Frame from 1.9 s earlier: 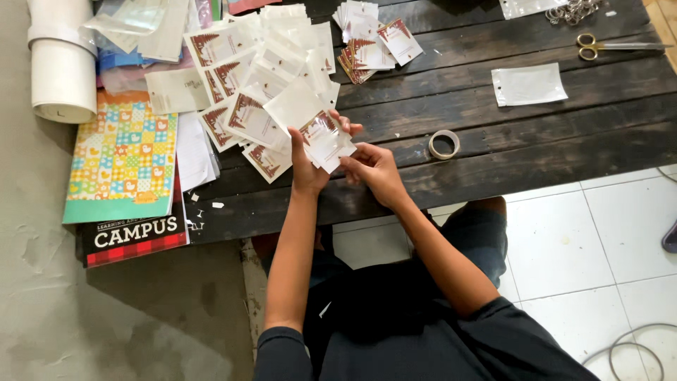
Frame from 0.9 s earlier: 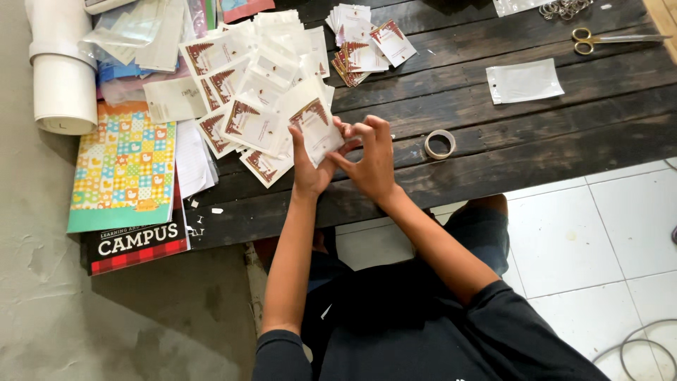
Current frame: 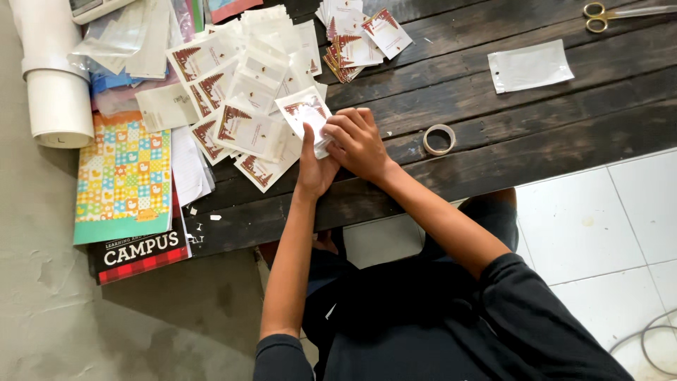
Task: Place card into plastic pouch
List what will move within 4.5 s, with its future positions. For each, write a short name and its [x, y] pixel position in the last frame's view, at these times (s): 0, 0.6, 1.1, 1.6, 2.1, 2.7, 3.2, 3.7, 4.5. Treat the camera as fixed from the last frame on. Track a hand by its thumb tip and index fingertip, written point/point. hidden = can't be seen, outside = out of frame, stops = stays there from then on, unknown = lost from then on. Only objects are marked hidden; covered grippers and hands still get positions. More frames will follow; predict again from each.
clear plastic pouch with white back: [307, 120] [299, 137] [308, 134] [297, 118] [322, 100] [217, 86] stops
white card with red-brown pattern: [307, 119] [299, 136] [306, 128] [293, 111] [320, 93] [213, 86] stops
clear plastic pouch with white back: [530, 66] [530, 66] [530, 66] [530, 66] [530, 66] [530, 66] [530, 66] [528, 66] [337, 106]
left hand: [300, 124]/[344, 125] [273, 129]/[320, 114] [288, 124]/[330, 118] [296, 125]/[319, 118] [337, 133]/[324, 121] [226, 94]/[249, 82] [347, 117]/[349, 124] [354, 124]/[355, 129] [346, 123]/[350, 129]
right hand: [326, 136]/[320, 130] [324, 154]/[322, 150] [324, 148]/[326, 149] [339, 146]/[329, 143] [348, 119]/[348, 127] [341, 126]/[343, 138] [361, 108]/[355, 119] [493, 89]/[508, 76] [348, 128]/[344, 120]

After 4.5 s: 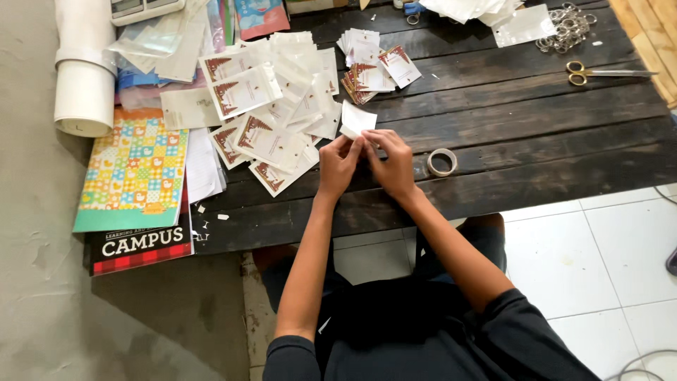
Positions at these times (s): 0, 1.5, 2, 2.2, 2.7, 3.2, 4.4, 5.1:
clear plastic pouch with white back: [357, 121] [371, 131] [385, 127] [385, 127] [384, 125] [371, 126] [351, 133] [340, 136]
left hand: [361, 138]/[364, 145] [366, 144]/[362, 155] [369, 149]/[360, 155] [361, 146]/[359, 157] [359, 151]/[360, 152] [361, 158]/[360, 154] [351, 154]/[336, 126] [348, 150]/[330, 123]
right hand: [364, 142]/[361, 134] [370, 144]/[369, 147] [361, 150]/[372, 156] [363, 145]/[368, 155] [371, 148]/[376, 160] [368, 144]/[377, 142] [355, 146]/[366, 164] [386, 131]/[382, 130]

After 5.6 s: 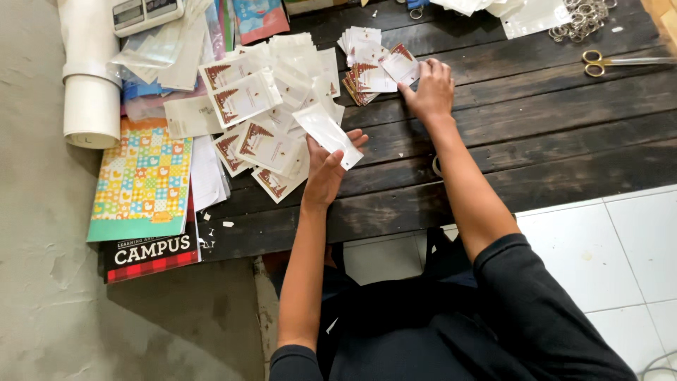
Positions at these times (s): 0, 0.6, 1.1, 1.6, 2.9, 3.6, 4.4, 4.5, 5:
clear plastic pouch with white back: [327, 134] [310, 131] [303, 130] [311, 128] [306, 129] [292, 131] [301, 145] [304, 146] [312, 153]
white card with red-brown pattern: [401, 66] [397, 90] [360, 169] [360, 162] [361, 157] [348, 157] [357, 162] [360, 162] [369, 162]
left hand: [340, 151]/[321, 117] [316, 143]/[300, 117] [307, 141]/[295, 118] [319, 145]/[302, 116] [316, 145]/[297, 117] [312, 157]/[318, 116] [331, 179]/[323, 125] [337, 186]/[326, 126] [353, 191]/[336, 131]
right hand: [398, 84]/[419, 64] [402, 112]/[404, 95] [379, 185]/[367, 178] [376, 180]/[369, 176] [376, 172]/[375, 173] [358, 171]/[353, 164] [372, 169]/[375, 164] [374, 167]/[379, 163] [385, 164]/[390, 162]

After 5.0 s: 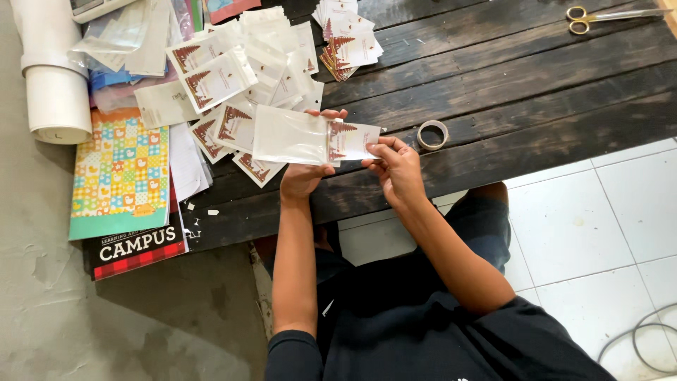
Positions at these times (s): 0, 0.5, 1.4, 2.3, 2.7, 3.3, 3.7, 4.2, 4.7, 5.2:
clear plastic pouch with white back: [292, 137] [292, 135] [309, 139] [306, 124] [300, 121] [307, 120] [309, 117] [314, 112] [277, 113] [231, 77]
white card with red-brown pattern: [353, 142] [353, 142] [366, 145] [326, 147] [310, 134] [311, 131] [313, 125] [313, 105] [270, 108] [225, 81]
left hand: [337, 173]/[315, 111] [341, 170]/[317, 114] [354, 175]/[333, 120] [300, 139]/[336, 117] [282, 128]/[334, 115] [291, 120]/[331, 109] [291, 118]/[333, 107] [317, 126]/[338, 125] [297, 116]/[292, 107] [234, 60]/[271, 64]
right hand: [369, 144]/[375, 141] [370, 144]/[376, 143] [385, 145]/[391, 144] [343, 166]/[347, 171] [334, 159]/[357, 131] [326, 153]/[323, 136] [327, 146]/[325, 134] [326, 133]/[327, 129] [343, 139]/[341, 128] [346, 139]/[345, 136]

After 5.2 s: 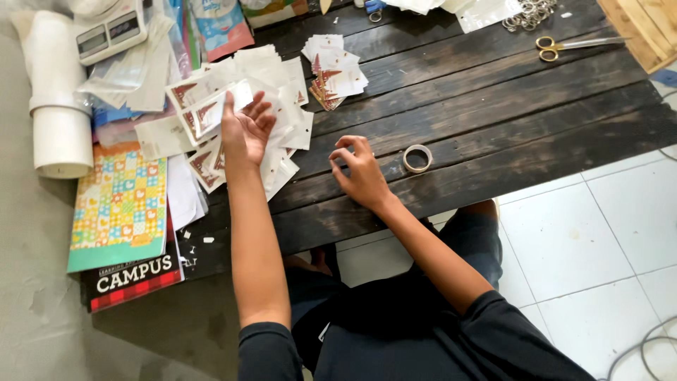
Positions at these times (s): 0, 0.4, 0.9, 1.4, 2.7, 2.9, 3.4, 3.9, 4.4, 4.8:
stack of empty plastic pouches: [428, 4] [428, 4] [428, 4] outside [464, 59] stops
clear plastic pouch with white back: hidden hidden hidden hidden [479, 90] [482, 89] [439, 105] [330, 156] [326, 158] [315, 147]
left hand: [227, 93]/[262, 95] [340, 124]/[342, 140] [351, 135]/[343, 150] [349, 136]/[343, 150] [349, 130]/[344, 142] [345, 130]/[342, 142] [345, 130]/[345, 137] [303, 160]/[335, 124] [296, 154]/[325, 124] [295, 152]/[298, 120]
right hand: [334, 162]/[332, 159] [357, 115]/[355, 112] [403, 21]/outside [413, 6]/outside [496, 100]/[509, 84] [473, 106]/[517, 86] [463, 107]/[462, 110] [348, 153]/[348, 154] [349, 160]/[346, 159] [354, 151]/[354, 139]

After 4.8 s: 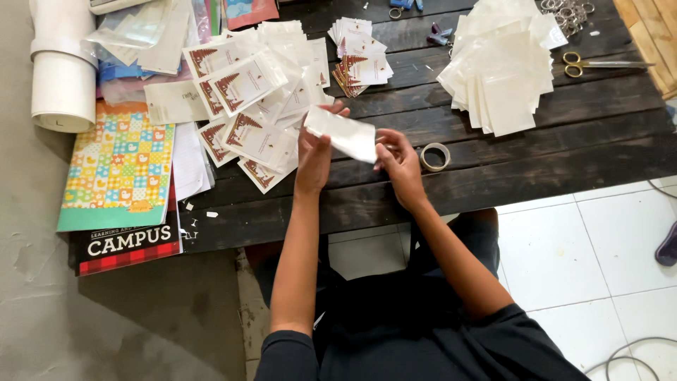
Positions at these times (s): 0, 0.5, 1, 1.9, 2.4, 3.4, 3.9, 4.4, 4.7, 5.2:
clear plastic pouch with white back: [342, 134] [353, 115] [334, 132] [312, 125] [306, 127] [296, 124] [299, 124] [300, 124] [301, 122] [292, 119]
white card with red-brown pattern: [367, 70] [367, 70] [367, 70] [368, 63] [375, 76] [373, 128] [350, 157] [352, 150] [352, 147] [342, 147]
left hand: [325, 136]/[329, 104] [369, 154]/[339, 112] [330, 129]/[348, 114] [318, 138]/[328, 109] [299, 133]/[312, 103] [307, 130]/[310, 109] [303, 127]/[312, 108] [306, 129]/[310, 106] [314, 128]/[319, 108] [317, 138]/[322, 109]
right hand: [379, 143]/[379, 131] [371, 127]/[368, 130] [357, 127]/[360, 135] [363, 88]/[377, 60] [369, 103]/[388, 60] [367, 154]/[388, 116] [352, 178]/[350, 161] [355, 166]/[350, 160] [356, 163]/[350, 156] [339, 164]/[333, 154]

